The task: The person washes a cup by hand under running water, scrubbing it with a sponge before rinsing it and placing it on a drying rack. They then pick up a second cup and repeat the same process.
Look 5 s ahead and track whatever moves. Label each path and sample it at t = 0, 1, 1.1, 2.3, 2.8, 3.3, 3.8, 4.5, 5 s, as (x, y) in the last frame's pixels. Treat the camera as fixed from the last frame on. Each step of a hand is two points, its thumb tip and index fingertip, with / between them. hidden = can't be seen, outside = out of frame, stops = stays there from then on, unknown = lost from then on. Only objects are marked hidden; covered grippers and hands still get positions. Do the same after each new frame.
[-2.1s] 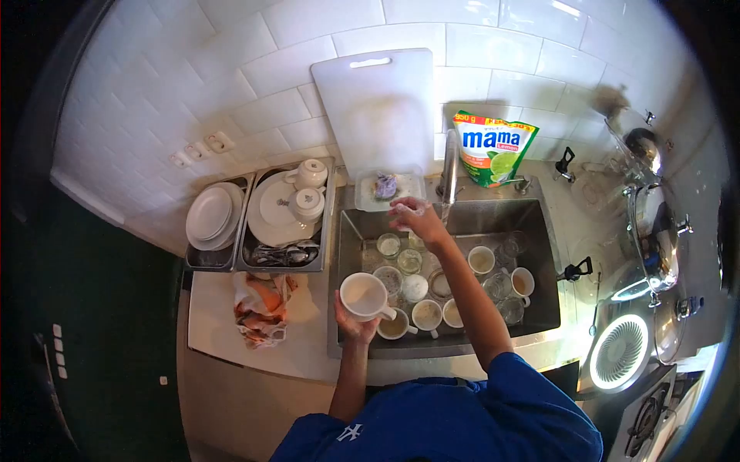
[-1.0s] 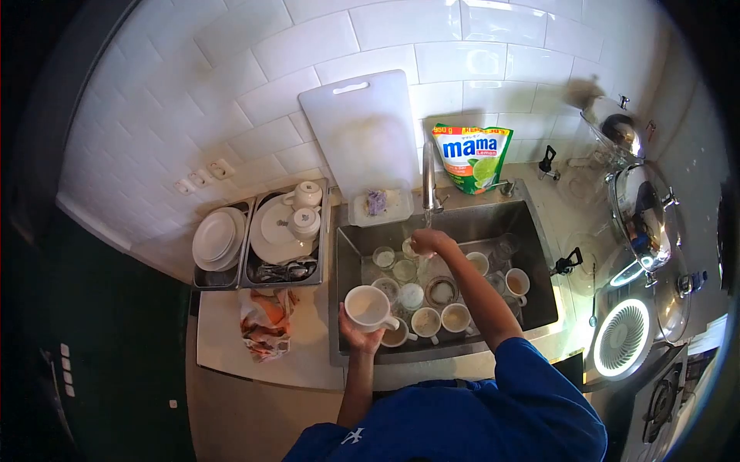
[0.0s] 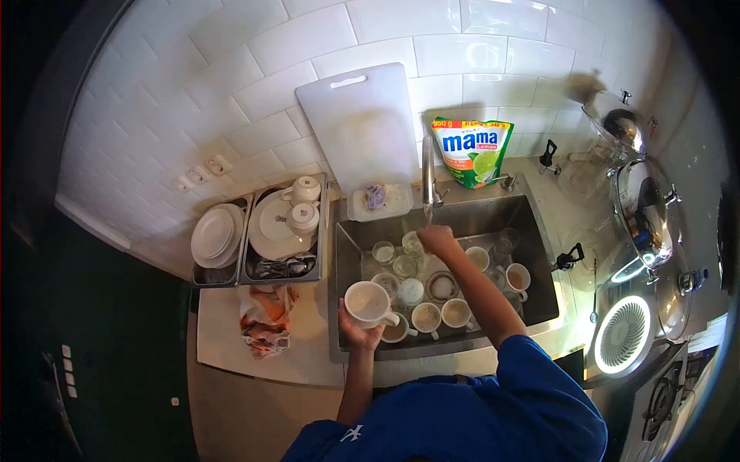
white ceramic cup: (368, 304) (464, 275) (487, 268) (509, 267) (507, 268) (504, 269) (453, 246) (418, 242) (427, 238)
left hand: (338, 303)/(361, 289) (442, 265)/(449, 261) (446, 249)/(449, 253) (422, 248)/(424, 249) (444, 239)/(436, 248) (434, 239)/(433, 238) (427, 232)/(438, 238) (396, 235)/(425, 233) (410, 222)/(422, 225)
right hand: (426, 240)/(426, 239) (475, 297)/(463, 306) (492, 294)/(482, 304) (513, 293)/(504, 303) (514, 294)/(505, 306) (510, 295)/(501, 304) (465, 268)/(465, 276) (431, 253)/(424, 264) (440, 242)/(452, 232)

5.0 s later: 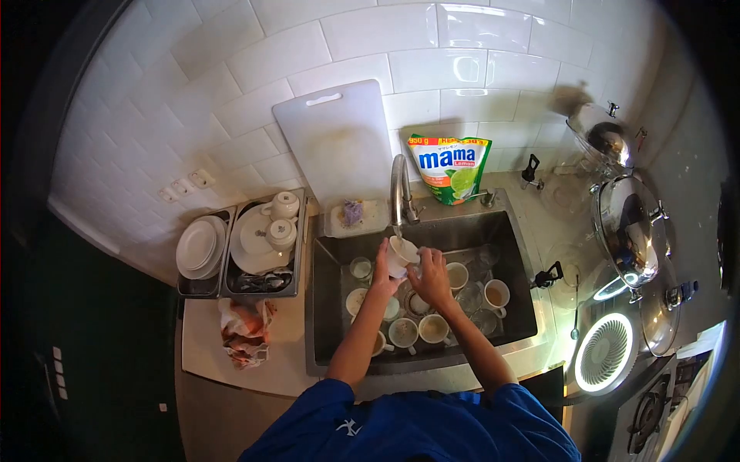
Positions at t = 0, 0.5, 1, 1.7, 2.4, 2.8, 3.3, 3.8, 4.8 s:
white ceramic cup: (400, 256) (409, 261) (407, 265) (418, 259) (416, 261) (408, 264) (404, 268) (406, 266) (412, 265)
left hand: (384, 240)/(398, 243) (393, 245)/(402, 248) (391, 249)/(401, 251) (416, 257)/(419, 256) (417, 258)/(416, 250) (405, 268)/(410, 260) (408, 272)/(410, 267) (409, 268)/(407, 262) (389, 252)/(389, 251)
right hand: (412, 261)/(424, 251) (422, 249)/(413, 256) (424, 254)/(416, 262) (434, 248)/(411, 252) (431, 249)/(407, 251) (423, 252)/(399, 254) (420, 256)/(395, 257) (422, 254)/(396, 256) (430, 252)/(407, 254)

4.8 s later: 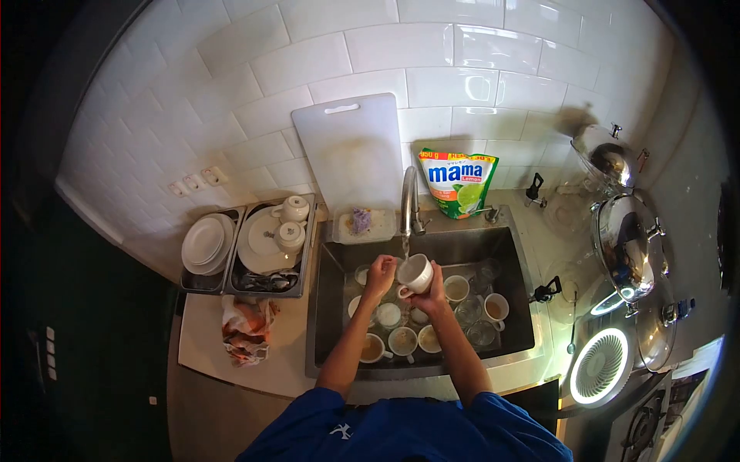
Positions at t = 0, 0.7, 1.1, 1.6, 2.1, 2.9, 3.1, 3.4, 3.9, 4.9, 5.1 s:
white ceramic cup: (416, 274) (431, 264) (407, 267) (405, 286) (415, 282) (407, 281) (409, 282) (416, 284) (413, 285) stops
left hand: (395, 261)/(394, 260) (413, 269)/(420, 269) (392, 253)/(407, 255) (386, 267)/(397, 266) (396, 262)/(408, 263) (390, 268)/(410, 262) (388, 267)/(406, 260) (400, 265)/(414, 265) stops
right hand: (434, 262)/(412, 263) (427, 257)/(446, 245) (399, 268)/(416, 246) (393, 272)/(394, 266) (420, 273)/(415, 269) (405, 290)/(402, 285) (402, 283)/(405, 280) (411, 285)/(408, 282) (406, 287)/(404, 284) (406, 287)/(405, 281) (409, 285)/(409, 278)

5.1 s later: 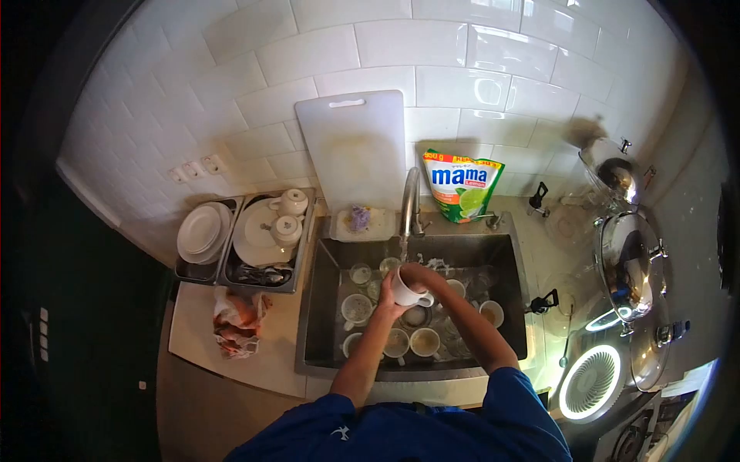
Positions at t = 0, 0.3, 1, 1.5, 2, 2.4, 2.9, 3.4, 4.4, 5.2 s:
left hand: (392, 270)/(409, 269) (390, 268)/(406, 267) (390, 264)/(406, 265) (391, 265)/(405, 266) (391, 268)/(404, 273) (396, 269)/(411, 270) (394, 270)/(398, 272) (419, 289)/(417, 290) (422, 297)/(427, 285) (421, 300)/(429, 285)
right hand: (405, 287)/(405, 280) (396, 288)/(398, 285) (399, 280)/(399, 275) (399, 282)/(398, 274) (402, 276)/(408, 281) (424, 265)/(416, 274) (409, 271)/(416, 272) (424, 270)/(405, 275) (430, 265)/(418, 266) (427, 265)/(413, 265)

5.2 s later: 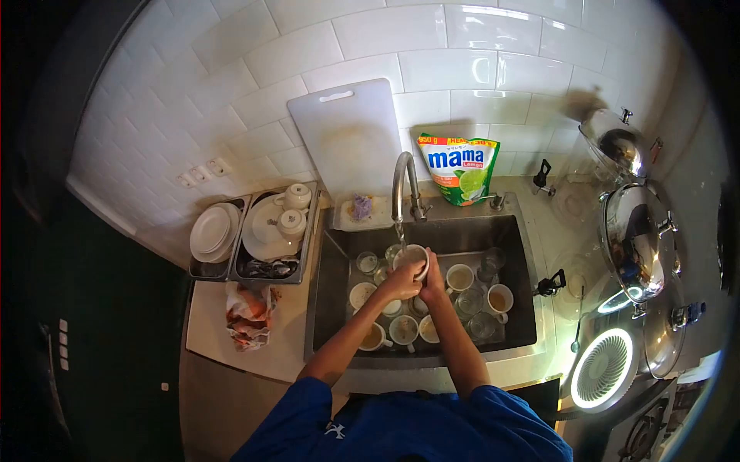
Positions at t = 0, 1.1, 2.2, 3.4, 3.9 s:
white ceramic cup: (414, 263) (421, 262) (402, 270) (399, 266) (415, 261)
left hand: (424, 284)/(431, 270) (403, 257)/(418, 258) (393, 252)/(404, 257) (383, 256)/(400, 255) (396, 248)/(412, 246)
right hand: (429, 249)/(415, 250) (415, 259)/(427, 245) (395, 287)/(402, 260) (405, 269)/(411, 261) (429, 250)/(417, 255)

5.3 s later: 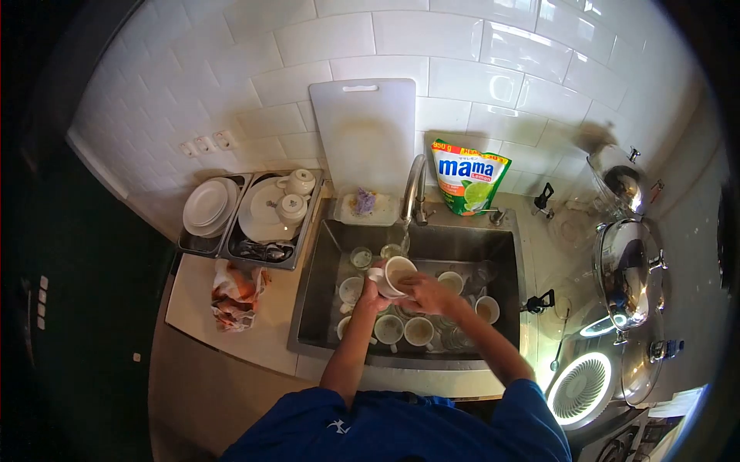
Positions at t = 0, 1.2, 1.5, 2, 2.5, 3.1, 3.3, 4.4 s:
white ceramic cup: (395, 278) (402, 276) (404, 271) (410, 291) (379, 316) (366, 302) (371, 309) (297, 263)
left hand: (381, 258)/(398, 260) (389, 260)/(393, 267) (393, 255)/(396, 260) (418, 283)/(403, 277) (379, 301)/(384, 301) (359, 308)/(356, 295) (357, 301)/(362, 300) (285, 259)/(292, 256)
right hand: (400, 302)/(399, 288) (414, 264)/(407, 270) (414, 262)/(403, 259) (424, 282)/(406, 285) (385, 300)/(388, 293) (368, 303)/(373, 289) (370, 294)/(373, 290) (335, 276)/(342, 260)

